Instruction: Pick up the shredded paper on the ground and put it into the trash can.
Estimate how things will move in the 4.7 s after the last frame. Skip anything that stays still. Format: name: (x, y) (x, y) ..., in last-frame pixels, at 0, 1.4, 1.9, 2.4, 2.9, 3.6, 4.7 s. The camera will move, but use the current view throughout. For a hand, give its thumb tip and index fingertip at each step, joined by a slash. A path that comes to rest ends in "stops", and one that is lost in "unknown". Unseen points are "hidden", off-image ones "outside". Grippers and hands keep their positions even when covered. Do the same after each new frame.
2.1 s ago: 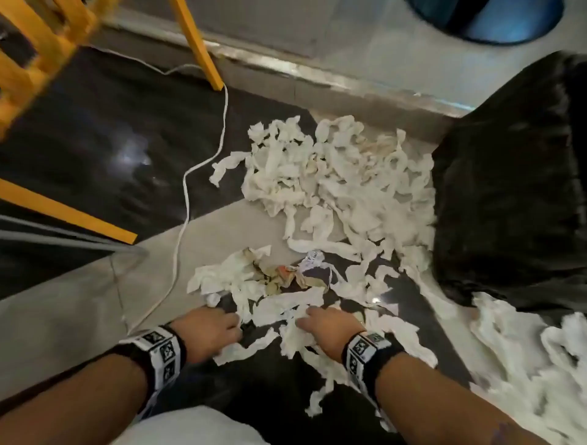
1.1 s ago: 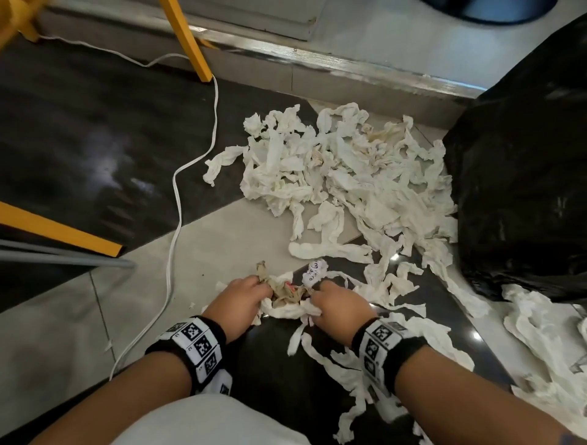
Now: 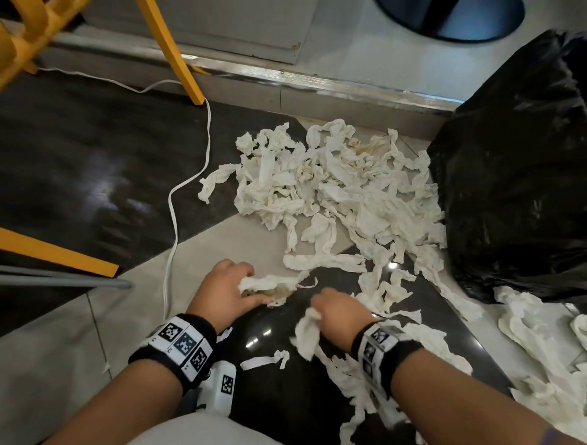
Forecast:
bunch of white shredded paper: (308, 330) (448, 107) outside hidden hidden hidden hidden
bunch of white shredded paper: (270, 287) (325, 356) (361, 230) outside hidden hidden hidden
bunch of white shredded paper: hidden (382, 305) (382, 305) (382, 305) (382, 305) (391, 292) (405, 262)
bunch of white shredded paper: hidden hidden hidden hidden (419, 394) (340, 330) (286, 195)
left hand: (267, 297)/(256, 278) (303, 352)/(317, 353) (340, 226)/(357, 220) outside (401, 254)/(410, 248) (332, 318)/(330, 316) (276, 215)/(277, 197)
right hand: (318, 313)/(313, 308) (436, 130)/(447, 141) outside outside (480, 308)/(467, 313) (404, 299)/(419, 292) (405, 257)/(415, 243)

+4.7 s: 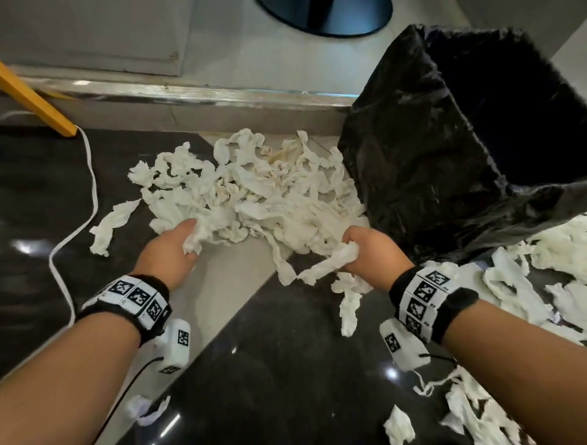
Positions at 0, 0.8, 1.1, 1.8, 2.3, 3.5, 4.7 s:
bunch of white shredded paper: (338, 268) (395, 402) (335, 373) (282, 192) outside hidden hidden
bunch of white shredded paper: (193, 234) (170, 371) (174, 360) (198, 298) (213, 292) hidden hidden
bunch of white shredded paper: hidden hidden hidden hidden (283, 198) (283, 198) (255, 185)
bunch of white shredded paper: hidden hidden hidden hidden (200, 194) (200, 194) (201, 226)
left hand: (193, 252)/(191, 230) (150, 429)/(175, 368) (167, 364)/(173, 361) (188, 302)/(193, 293) (188, 301)/(188, 274) (279, 124)/(280, 108) (205, 233)/(189, 230)
right hand: (335, 266)/(341, 248) (421, 439)/(380, 414) (337, 361)/(327, 352) (296, 183)/(281, 173) outside outside (250, 189)/(261, 175)

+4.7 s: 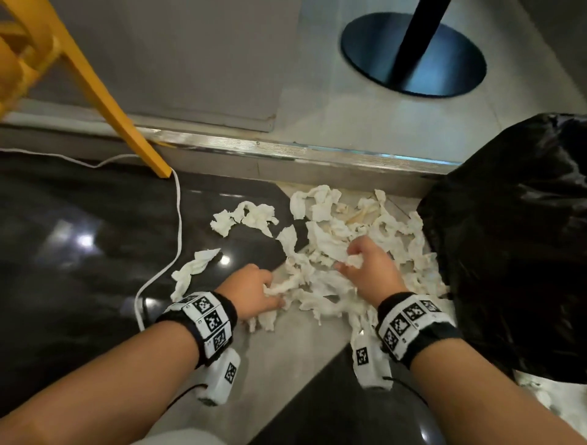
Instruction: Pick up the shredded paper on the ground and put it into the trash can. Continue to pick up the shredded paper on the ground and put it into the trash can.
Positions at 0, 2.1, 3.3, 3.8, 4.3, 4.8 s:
bunch of white shredded paper: (338, 255) outside hidden hidden hidden hidden
bunch of white shredded paper: (280, 292) (290, 248) hidden hidden hidden hidden
bunch of white shredded paper: hidden (411, 312) (406, 305) (375, 262) (343, 292) (366, 305)
left hand: (283, 301)/(268, 296) (283, 251)/(277, 258) (293, 247)/(305, 249) (284, 277)/(303, 255) (284, 301)/(289, 299) (254, 237)/(253, 204)
right hand: (335, 263)/(347, 248) outside (414, 308)/(402, 273) (387, 254)/(374, 249) (356, 303)/(341, 277) (356, 298)/(374, 312)

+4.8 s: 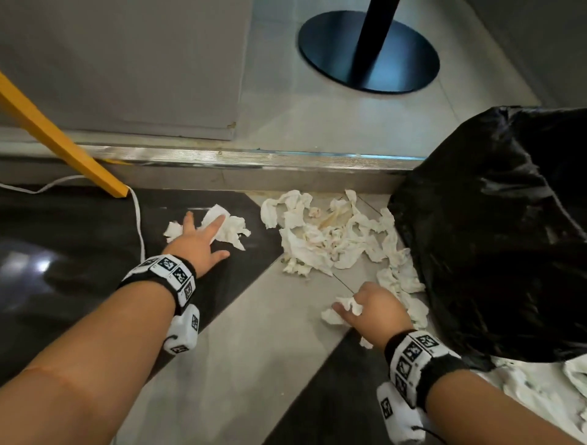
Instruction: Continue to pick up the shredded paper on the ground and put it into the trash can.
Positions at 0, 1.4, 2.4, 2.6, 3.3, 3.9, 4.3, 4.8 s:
bunch of white shredded paper: (347, 310) (368, 315) (378, 227) outside hidden hidden hidden hidden
bunch of white shredded paper: (218, 228) (293, 320) (164, 254) (179, 270) outside hidden hidden hidden
bunch of white shredded paper: (305, 250) (305, 250) (305, 250) (305, 250) (305, 250) (305, 250) (305, 250) (321, 248)
left hand: (225, 252)/(220, 217) (257, 321)/(300, 309) (190, 264)/(190, 255) (178, 270)/(176, 258) outside (497, 129)/(475, 121) (272, 260)/(267, 257) (312, 275)/(332, 263)
right hand: (335, 305)/(355, 316) (378, 326)/(367, 297) (374, 237)/(367, 233) outside outside (552, 144)/(520, 146) (397, 339)/(384, 317) (391, 286)/(395, 290)

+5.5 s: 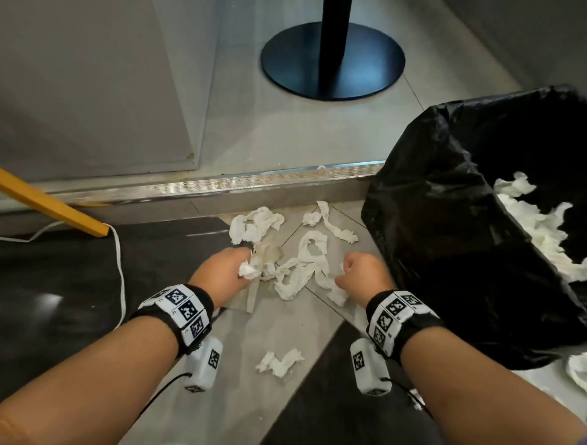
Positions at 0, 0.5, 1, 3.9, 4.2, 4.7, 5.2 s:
bunch of white shredded paper: (338, 283) (275, 359) (296, 310) hidden hidden hidden hidden
bunch of white shredded paper: (252, 270) (238, 279) (253, 280) hidden hidden hidden hidden
bunch of white shredded paper: (307, 261) (307, 261) (307, 261) (307, 261) (312, 254) (308, 286) (196, 305)
left hand: (252, 273)/(246, 270) (229, 274)/(238, 262) (242, 294)/(244, 278) unknown
right hand: (341, 277)/(347, 277) (278, 383)/(267, 366) (298, 313)/(297, 310) unknown

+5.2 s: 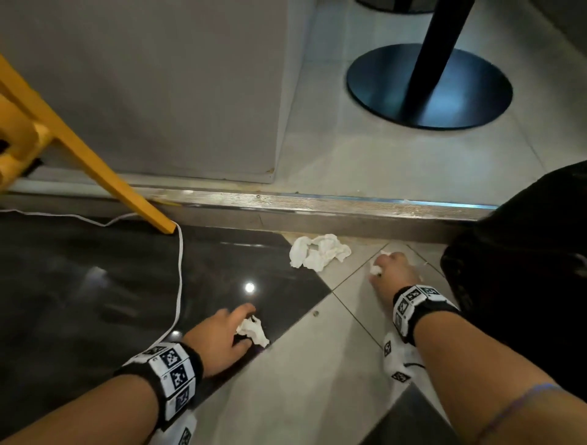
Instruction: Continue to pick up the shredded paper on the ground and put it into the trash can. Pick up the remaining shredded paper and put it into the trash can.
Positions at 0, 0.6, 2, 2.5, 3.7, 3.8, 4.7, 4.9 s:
bunch of white shredded paper: (252, 330) (252, 350) hidden hidden hidden hidden hidden hidden
bunch of white shredded paper: (318, 251) (320, 272) hidden hidden hidden hidden hidden hidden
left hand: (251, 339)/(257, 305) (245, 347)/(248, 337) outside outside outside outside outside outside
right hand: (374, 275)/(374, 269) (320, 286)/(325, 274) outside outside outside outside outside outside

